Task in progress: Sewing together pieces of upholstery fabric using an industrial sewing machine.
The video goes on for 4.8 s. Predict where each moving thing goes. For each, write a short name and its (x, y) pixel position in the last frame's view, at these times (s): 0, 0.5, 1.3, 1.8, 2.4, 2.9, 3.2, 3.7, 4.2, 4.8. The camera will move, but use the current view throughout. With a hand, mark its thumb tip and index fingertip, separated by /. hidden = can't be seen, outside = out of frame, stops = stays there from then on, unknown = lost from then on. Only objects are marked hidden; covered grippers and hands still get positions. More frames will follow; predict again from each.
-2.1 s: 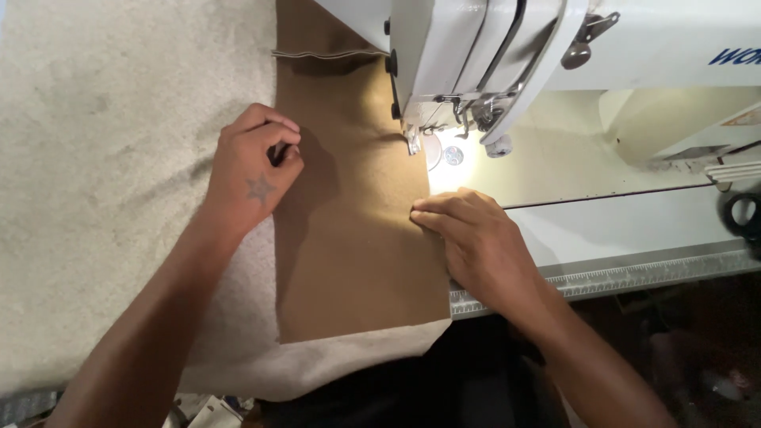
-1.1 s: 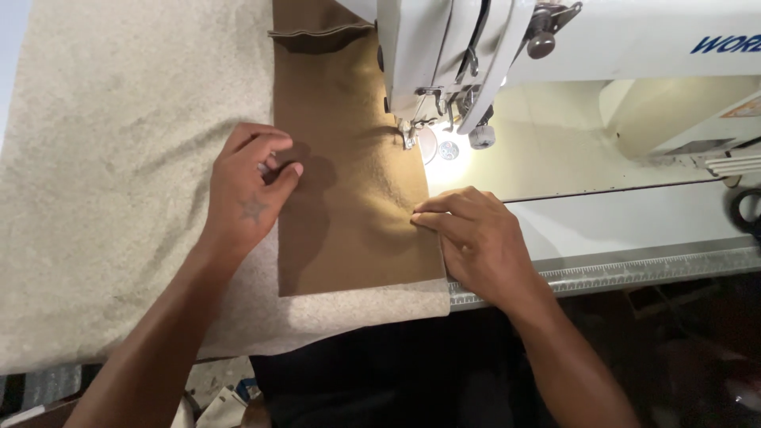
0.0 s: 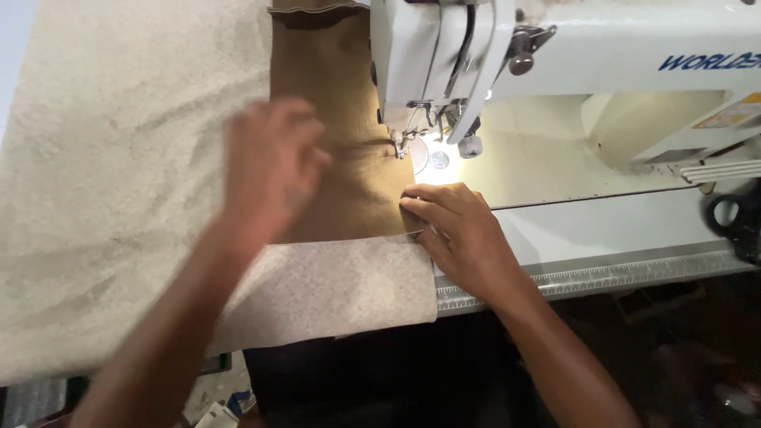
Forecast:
brown and beige upholstery cover: (244, 155) (243, 162) (235, 173) (229, 169) (236, 152) (239, 146) (238, 143) (241, 137) (243, 143) (243, 133)
left hand: (328, 163)/(324, 144) (378, 234)/(383, 224) (388, 243)/(378, 233) (371, 225)/(363, 213) (369, 178)/(364, 160) (371, 170)/(363, 157) (372, 168)/(365, 154) (371, 182)/(377, 173) (367, 198)/(383, 182) (373, 188)/(373, 184)
right hand: (419, 234)/(405, 202) (456, 213)/(438, 204) (435, 245)/(413, 231) (440, 230)/(404, 216) (434, 195)/(406, 179) (433, 185)/(407, 166) (433, 185)/(408, 162) (437, 190)/(410, 165) (431, 183)/(402, 168) (436, 177)/(409, 160)

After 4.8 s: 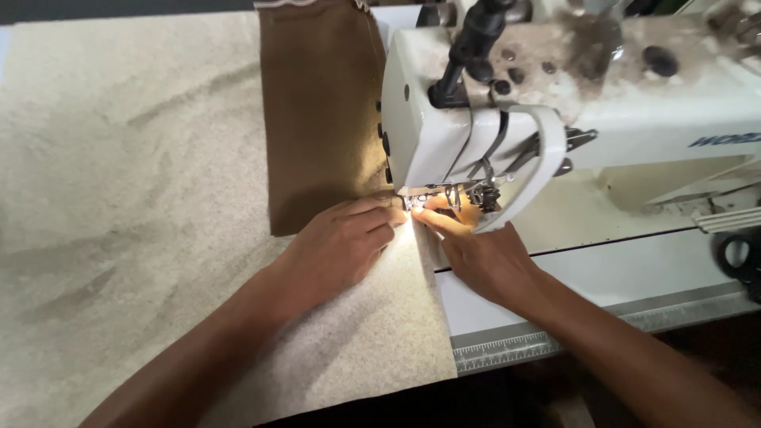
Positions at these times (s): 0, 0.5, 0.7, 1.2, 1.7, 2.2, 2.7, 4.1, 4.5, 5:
brown and beige upholstery cover: (244, 196) (185, 218) (171, 211) (179, 184) (225, 184) (164, 269) (200, 269) (199, 252) (189, 251) (189, 250)
left hand: (384, 246)/(384, 241) (266, 144)/(265, 114) (247, 111)/(223, 81) (251, 78)/(242, 67) outside (226, 351)/(196, 318) (365, 274)/(372, 239) (425, 319)/(420, 286) (412, 322)/(409, 288) (415, 316)/(413, 282)
right hand: (448, 231)/(420, 214) (438, 254)/(410, 242) (339, 250)/(309, 221) (301, 184)/(296, 173) (322, 242)/(324, 230) (388, 295)/(377, 285) (432, 269)/(422, 235) (431, 192)/(429, 184) (446, 229)/(418, 217) (451, 229)/(419, 225)

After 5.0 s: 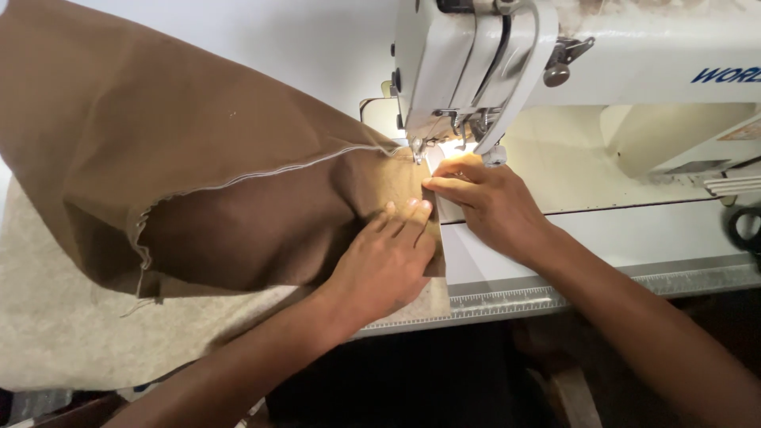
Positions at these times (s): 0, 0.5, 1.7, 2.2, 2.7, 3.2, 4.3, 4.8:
brown and beige upholstery cover: (208, 196) (215, 195) (201, 201) (181, 190) (177, 168) (190, 164) (156, 112) (124, 124)
black tailor scissors: (746, 228) (746, 228) (746, 228) (746, 228) (746, 228) (746, 228) outside (652, 253)
left hand: (424, 279)/(423, 243) (416, 268)/(422, 239) (408, 257)/(398, 237) (395, 220)/(382, 203) (393, 165)/(390, 153) (387, 142)/(380, 118) (329, 73)/(305, 36) (318, 55)/(288, 19)
right hand: (462, 192)/(430, 185) (471, 192)/(445, 170) (466, 288)/(429, 265) (447, 247)/(417, 228) (446, 215)/(421, 189) (662, 264)/(661, 252) outside unknown

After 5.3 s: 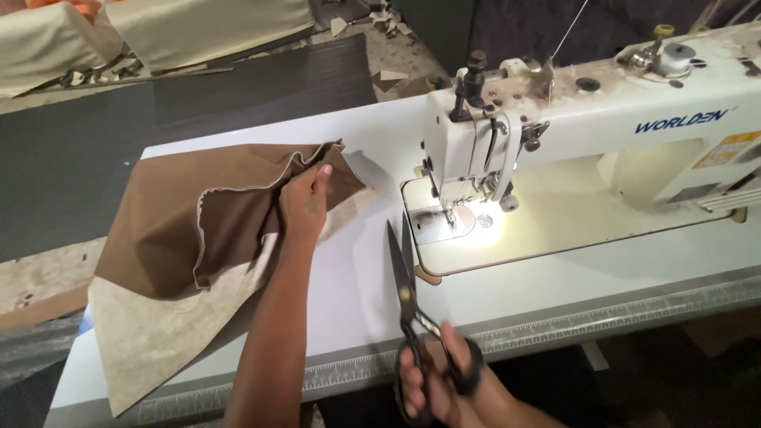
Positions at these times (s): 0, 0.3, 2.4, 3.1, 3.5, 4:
brown and beige upholstery cover: (202, 256) (195, 258) (256, 372) (484, 328) (583, 309) (563, 297)
black tailor scissors: (408, 303) (394, 264) outside stops
right hand: (444, 322)/(406, 364) (426, 274)/(389, 317) (405, 418)/(362, 394) unknown

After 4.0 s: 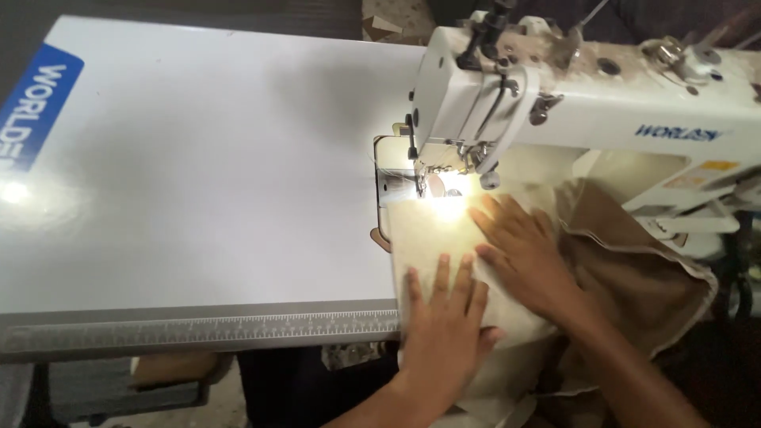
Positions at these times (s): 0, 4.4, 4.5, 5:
brown and beige upholstery cover: (547, 303) (650, 362) stops
brown fabric panel with rounded corner: hidden outside outside (664, 269)
left hand: (500, 332)/(479, 281) outside outside (564, 284)/(523, 226)
right hand: (479, 253)/(472, 216) outside outside (595, 223)/(596, 183)

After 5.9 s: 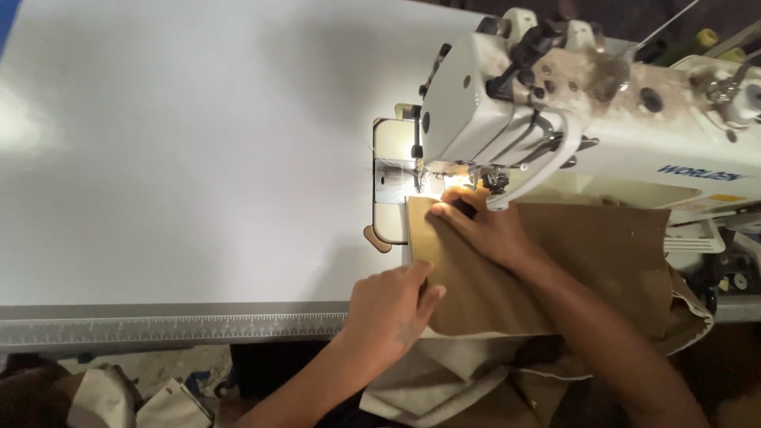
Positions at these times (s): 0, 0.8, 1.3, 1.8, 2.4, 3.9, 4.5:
brown and beige upholstery cover: (505, 363) (505, 363) (505, 363) (500, 355) (514, 361) (509, 379) (496, 385)
left hand: (440, 290)/(425, 276) (433, 294)/(419, 294) (420, 262)/(410, 237) (423, 253)/(409, 235) (425, 250)/(413, 229) (425, 241)/(401, 212) (382, 250)/(386, 230)
right hand: (436, 209)/(444, 206) (432, 216)/(441, 218) (438, 219)/(442, 200) (437, 238)/(427, 198) (439, 235)/(430, 194) (438, 242)/(436, 200) (475, 325)/(445, 293)

